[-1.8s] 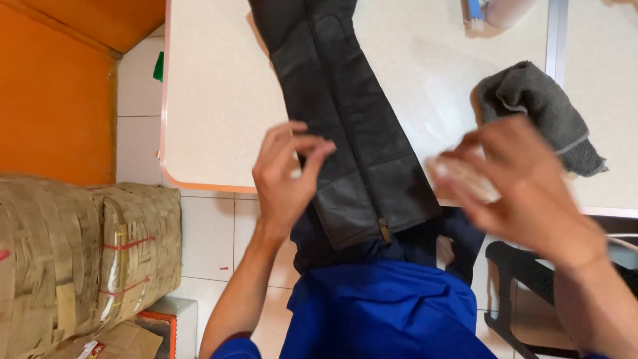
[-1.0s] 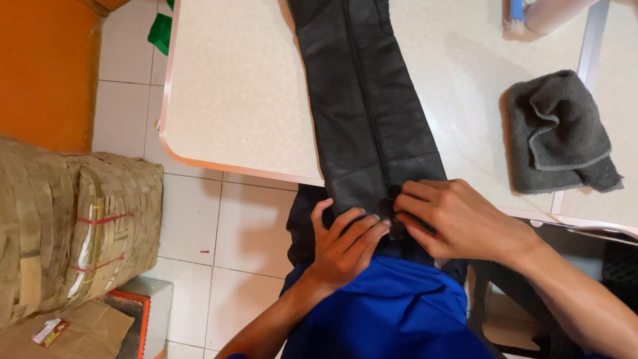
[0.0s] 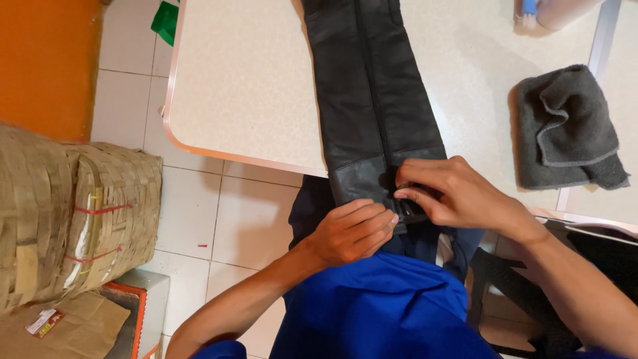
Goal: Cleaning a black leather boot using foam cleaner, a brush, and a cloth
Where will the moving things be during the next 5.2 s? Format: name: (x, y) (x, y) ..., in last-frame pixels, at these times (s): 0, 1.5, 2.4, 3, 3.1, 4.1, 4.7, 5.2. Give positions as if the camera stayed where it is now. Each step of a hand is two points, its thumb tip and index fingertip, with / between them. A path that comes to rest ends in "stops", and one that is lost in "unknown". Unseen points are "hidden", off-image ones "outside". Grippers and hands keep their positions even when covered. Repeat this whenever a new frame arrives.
black leather tall boot with zipper: (369, 85) (362, 72) (378, 75) (372, 74) (372, 70) (394, 71) (389, 72) (388, 71)
left hand: (396, 225)/(394, 223) (394, 220)/(382, 213) (373, 92)/(340, 14) (342, 18)/(339, 17) (344, 16)/(340, 18) (327, 7)/(322, 10) (309, 51)/outside (306, 181)/(332, 162)
right hand: (398, 190)/(398, 192) outside outside outside outside (460, 50)/outside (471, 63)/(470, 34) (468, 51)/(458, 32)

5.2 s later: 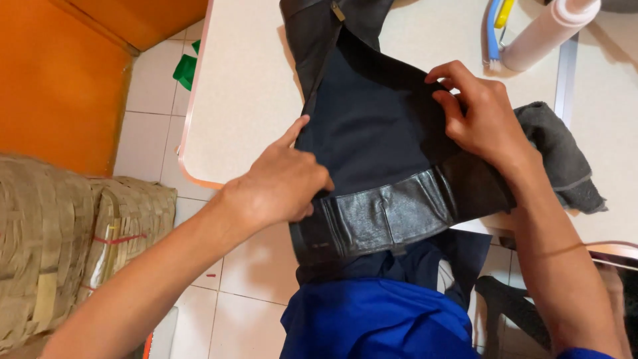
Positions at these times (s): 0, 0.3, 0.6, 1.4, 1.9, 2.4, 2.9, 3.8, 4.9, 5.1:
black leather tall boot with zipper: (374, 115) (371, 113) (356, 98) (364, 92) (361, 95) (357, 92) (362, 92) (357, 90) (361, 89) (356, 88)
pale pink foam pump bottle: (550, 30) (550, 30) (550, 30) (544, 22) (616, 1) (489, 140) (511, 148) (475, 157) (483, 152) (484, 152)
left hand: (305, 210)/(329, 193) (301, 214)/(314, 184) (282, 201)/(320, 179) (342, 194)/(362, 176) (348, 219)/(389, 165) (347, 203)/(409, 153) (382, 177)/(449, 100) (367, 178)/(445, 106) (368, 172)/(443, 104) (369, 167)/(443, 103)
right hand: (441, 98)/(430, 83) (440, 79)/(428, 70) (426, 57)/(410, 42) (483, 16)/outside (571, 12)/outside (472, 155)/(469, 100) (484, 160)/(484, 110) (449, 180)/(452, 140) (461, 170)/(468, 125) (460, 166)/(472, 126)

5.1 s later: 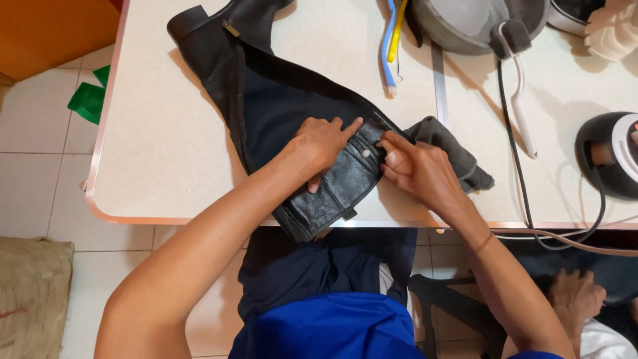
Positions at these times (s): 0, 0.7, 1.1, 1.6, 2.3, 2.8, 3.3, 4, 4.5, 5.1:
black leather tall boot with zipper: (284, 110) (288, 101) (284, 98) (280, 104) (270, 108) (272, 106) (270, 107) (271, 105) (268, 106) (272, 92)
pale pink foam pump bottle: (397, 158) (477, 72) stops
white-handled brush with dark bristles: (519, 88) (519, 88) (519, 88) (469, 121) (407, 161) (409, 150) (423, 172) (421, 142) (419, 161) hidden
left hand: (304, 182)/(359, 121) (318, 187)/(373, 120) (318, 185)/(373, 118) (315, 190)/(369, 120) (295, 188)/(360, 123) (300, 190)/(356, 119) (297, 189)/(356, 121) (301, 190)/(358, 120) (317, 188)/(356, 120) (319, 183)/(354, 119)
right hand: (381, 170)/(385, 136) (463, 65)/(539, 23) (532, 86)/(567, 47) (579, 100)/(566, 114) (407, 176)/(391, 159) (404, 172)/(389, 156) (414, 188)/(399, 174) (410, 151)/(400, 138) (410, 176)/(396, 159) unknown

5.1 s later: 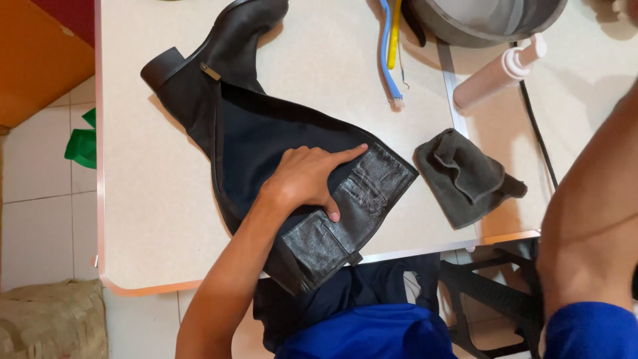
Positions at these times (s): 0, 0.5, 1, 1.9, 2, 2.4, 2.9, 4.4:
black leather tall boot with zipper: (269, 135) (268, 137) (268, 139) (267, 141) (268, 140) (258, 139) (256, 139) (261, 136)
white-handled brush with dark bristles: hidden hidden hidden (447, 180) (433, 198) (469, 200) (463, 201) (438, 183)
left hand: (335, 226)/(362, 148) (339, 225)/(362, 149) (347, 204)/(360, 146) (343, 212)/(361, 144) (341, 211)/(361, 143) (329, 201)/(346, 136) stops

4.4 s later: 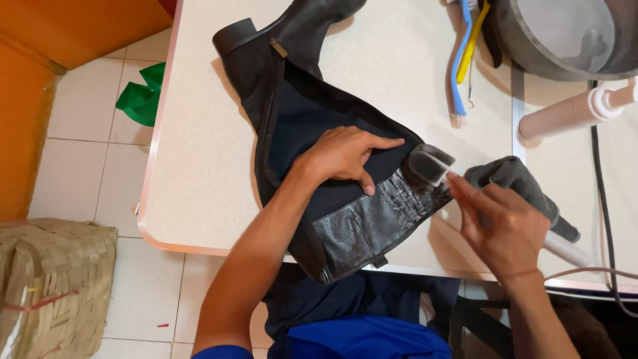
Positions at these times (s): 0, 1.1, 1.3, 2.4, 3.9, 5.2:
white-handled brush with dark bristles: (493, 207) (485, 256) (500, 253) (485, 260) (464, 236) (468, 232)
right hand: (456, 189)/(452, 176) (461, 242)/(453, 226) (481, 246)/(477, 227) (469, 253)/(462, 238) (444, 227)/(435, 214) (455, 227)/(441, 207)

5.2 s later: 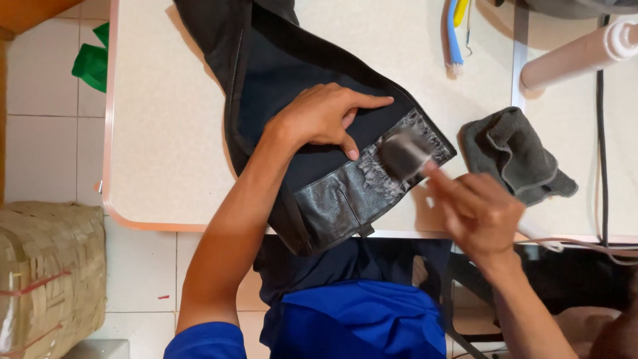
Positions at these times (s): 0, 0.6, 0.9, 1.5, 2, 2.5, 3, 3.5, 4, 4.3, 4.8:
white-handled brush with dark bristles: (464, 191) (467, 199) (471, 190) (492, 173) (534, 212) outside (632, 76) stops
dark grey cloth: (513, 158) (513, 158) (513, 158) (513, 158) (513, 158) (513, 158) (513, 158) (532, 140) (393, 166) (422, 140) (434, 138)
right hand: (449, 187)/(435, 167) (436, 197)/(423, 183) (444, 190)/(430, 173) (465, 153)/(463, 136) (495, 199)/(505, 179) outside outside (556, 162)/(543, 137) (378, 177)/(365, 167) (408, 145)/(400, 131) (425, 147)/(410, 129)

